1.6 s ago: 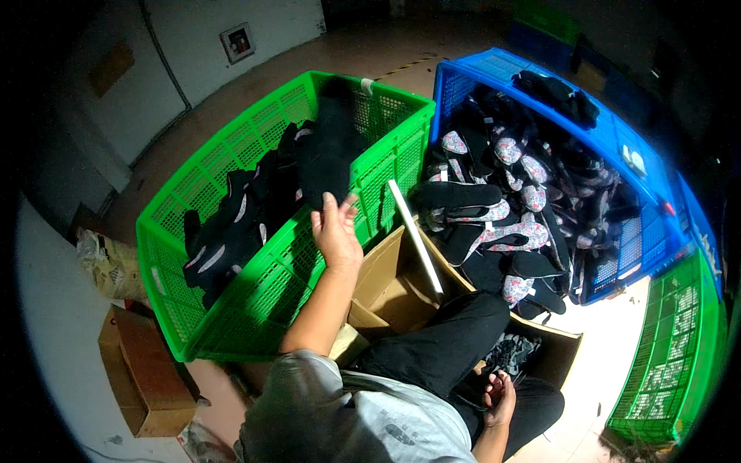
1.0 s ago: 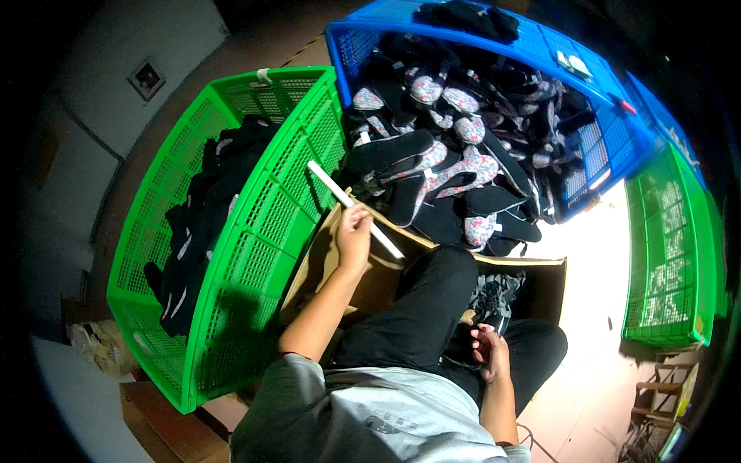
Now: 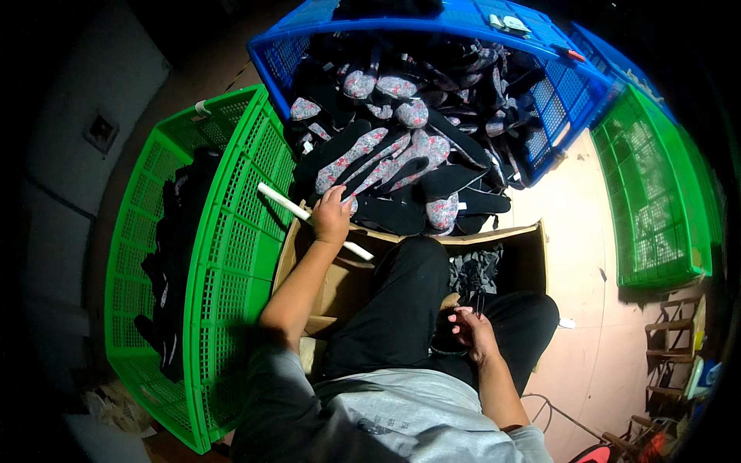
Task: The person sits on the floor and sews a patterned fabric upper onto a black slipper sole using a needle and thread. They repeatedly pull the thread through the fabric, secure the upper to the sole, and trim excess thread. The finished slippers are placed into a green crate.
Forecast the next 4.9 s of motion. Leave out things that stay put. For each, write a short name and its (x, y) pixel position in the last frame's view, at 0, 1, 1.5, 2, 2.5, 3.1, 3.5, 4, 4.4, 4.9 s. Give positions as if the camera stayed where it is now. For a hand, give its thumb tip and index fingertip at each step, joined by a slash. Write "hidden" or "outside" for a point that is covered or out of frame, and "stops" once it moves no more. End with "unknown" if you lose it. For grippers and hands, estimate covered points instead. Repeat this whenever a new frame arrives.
black slipper with floral lining: (354, 210) (377, 344) stops
small thread snips: (475, 310) (476, 327) (452, 328) (466, 321) (470, 317) (471, 319) (447, 332) (445, 325) stops
left hand: (351, 200)/(342, 187) (447, 310)/(437, 308) (441, 309)/(431, 305) (441, 306)/(439, 304) (439, 323)/(441, 320) (444, 316)/(436, 316) (449, 311)/(444, 313) stops
right hand: (466, 310)/(459, 311) (456, 328)/(454, 320) (428, 335)/(436, 315) (452, 320)/(451, 321) (462, 319)/(462, 324) (478, 319)/(459, 323) (454, 335)/(448, 338) (453, 329)/(448, 333) stops

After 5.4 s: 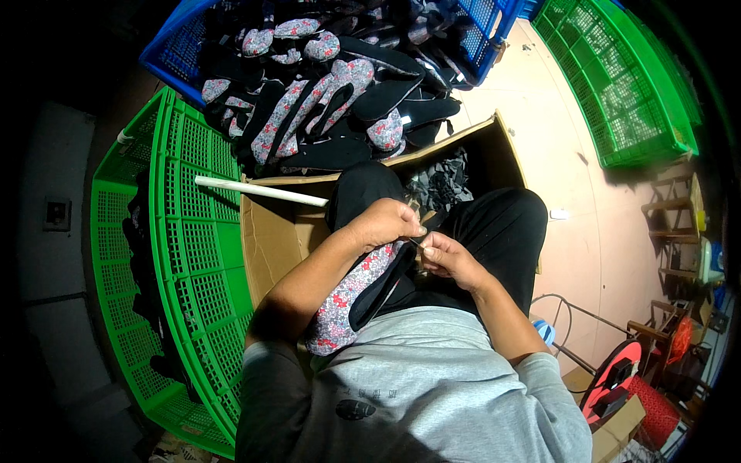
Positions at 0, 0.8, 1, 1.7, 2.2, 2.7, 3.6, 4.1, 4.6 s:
small thread snips: (418, 245) (434, 239) (435, 242) (423, 247) (416, 249) (415, 252) (418, 250) (422, 242) (423, 250)
left hand: (422, 232)/(417, 235) (413, 215)/(414, 219) (406, 225)/(406, 224) (398, 258)/(395, 249) (397, 257)/(395, 252) unknown
right hand: (426, 248)/(425, 255) (440, 240)/(443, 251) (443, 245)/(445, 255) (432, 251)/(435, 254) (426, 255)/(430, 253) (428, 258)/(432, 255) (428, 256)/(435, 247) (429, 246)/(435, 242) (430, 256)/(430, 256)

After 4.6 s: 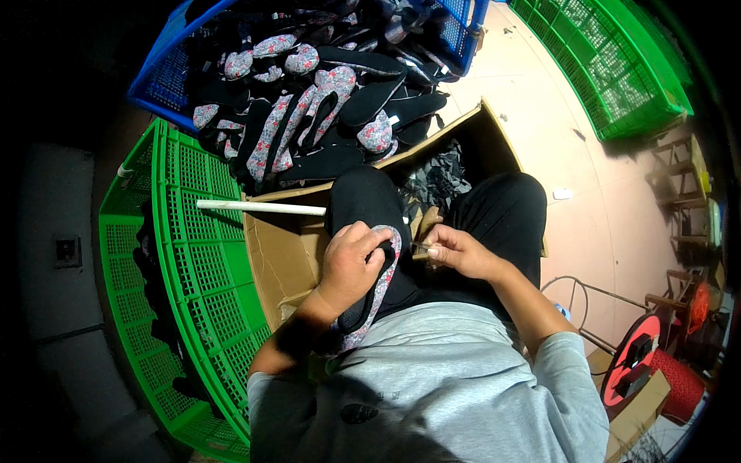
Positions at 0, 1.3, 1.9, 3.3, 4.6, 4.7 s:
small thread snips: (421, 247) (386, 252) (404, 243) (404, 238) (395, 258) (393, 256)
left hand: (378, 249)/(388, 238) (366, 243)/(374, 232) (370, 260)/(369, 227) (377, 255)/(377, 251) (374, 259)/(370, 258) (371, 259)/(368, 257)
right hand: (428, 252)/(429, 252) (391, 262)/(396, 251) (383, 254)/(398, 235) (390, 254)/(397, 228) (405, 256)/(405, 266) (404, 255)/(404, 264)

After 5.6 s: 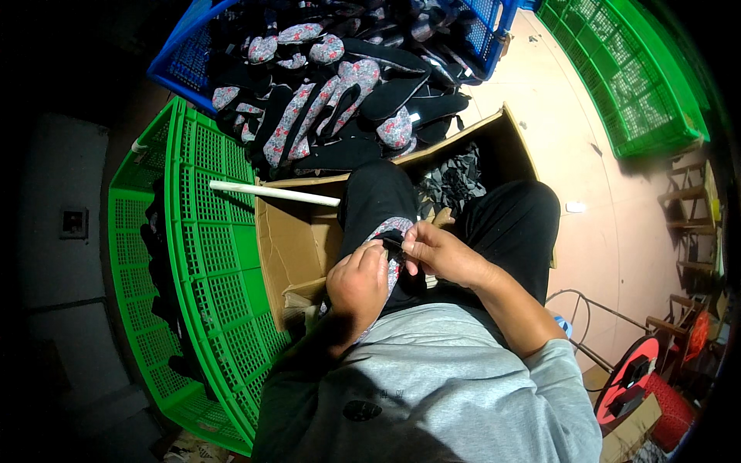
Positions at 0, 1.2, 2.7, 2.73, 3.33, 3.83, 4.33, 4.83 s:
small thread snips: (396, 243) (396, 242) (412, 241) (412, 240) (420, 233) (416, 232) (415, 235) (407, 240)
right hand: (404, 244)/(407, 249) (404, 244)/(407, 248) (420, 241)/(418, 247) (421, 240)/(420, 246) (429, 234)/(428, 243) (424, 232)/(418, 238) (424, 236)/(420, 240) (418, 244)/(422, 241)

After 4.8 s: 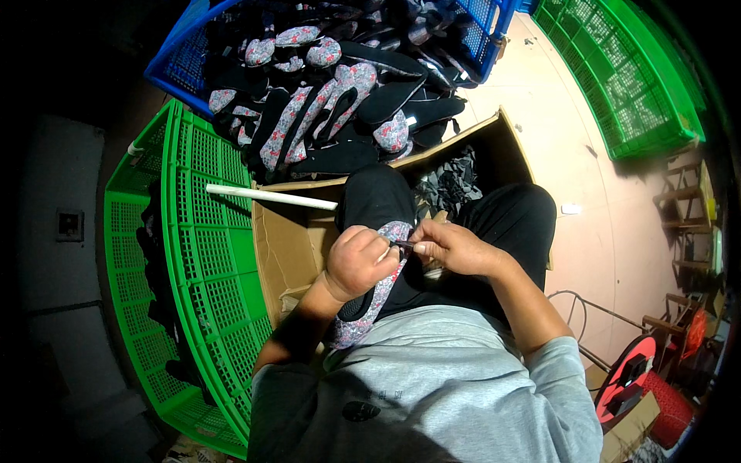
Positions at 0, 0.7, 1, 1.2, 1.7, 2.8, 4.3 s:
small thread snips: (405, 244) (405, 244) (405, 244) (405, 244) (404, 244) (414, 230) (410, 246)
left hand: (392, 259)/(393, 253) (391, 262)/(396, 255) (391, 263)/(397, 255) (391, 263)/(397, 255) (391, 263)/(397, 255) (384, 220)/(379, 217) (371, 276)/(376, 258)
right hand: (416, 248)/(421, 245) (417, 248)/(423, 236) (418, 246)/(423, 237) (417, 247)/(422, 236) (416, 247)/(419, 238) (395, 246)/(410, 210) (397, 266)/(390, 259)

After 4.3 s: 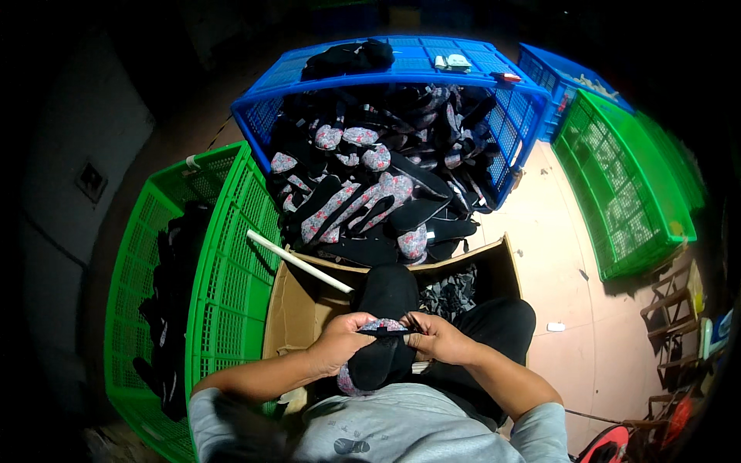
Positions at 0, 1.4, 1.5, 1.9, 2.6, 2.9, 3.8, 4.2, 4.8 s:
black slipper with floral lining: (375, 354) (385, 329) stops
small thread snips: (415, 325) (423, 325) (421, 323) (416, 325) (423, 326) (421, 327) (421, 326) (442, 315) (410, 325)
left hand: (378, 342)/(385, 329) (391, 311)/(371, 272) (389, 308)/(368, 273) (384, 312)/(362, 274) (389, 324)/(383, 307) (399, 319)/(398, 319) stops
right hand: (401, 338)/(397, 332) (408, 327)/(403, 324) (409, 325)/(405, 325) (397, 337)/(401, 332) (405, 337)/(406, 327) (404, 337)/(406, 330) (404, 335)/(404, 329) (424, 324)/(422, 328) (418, 325)/(417, 332)

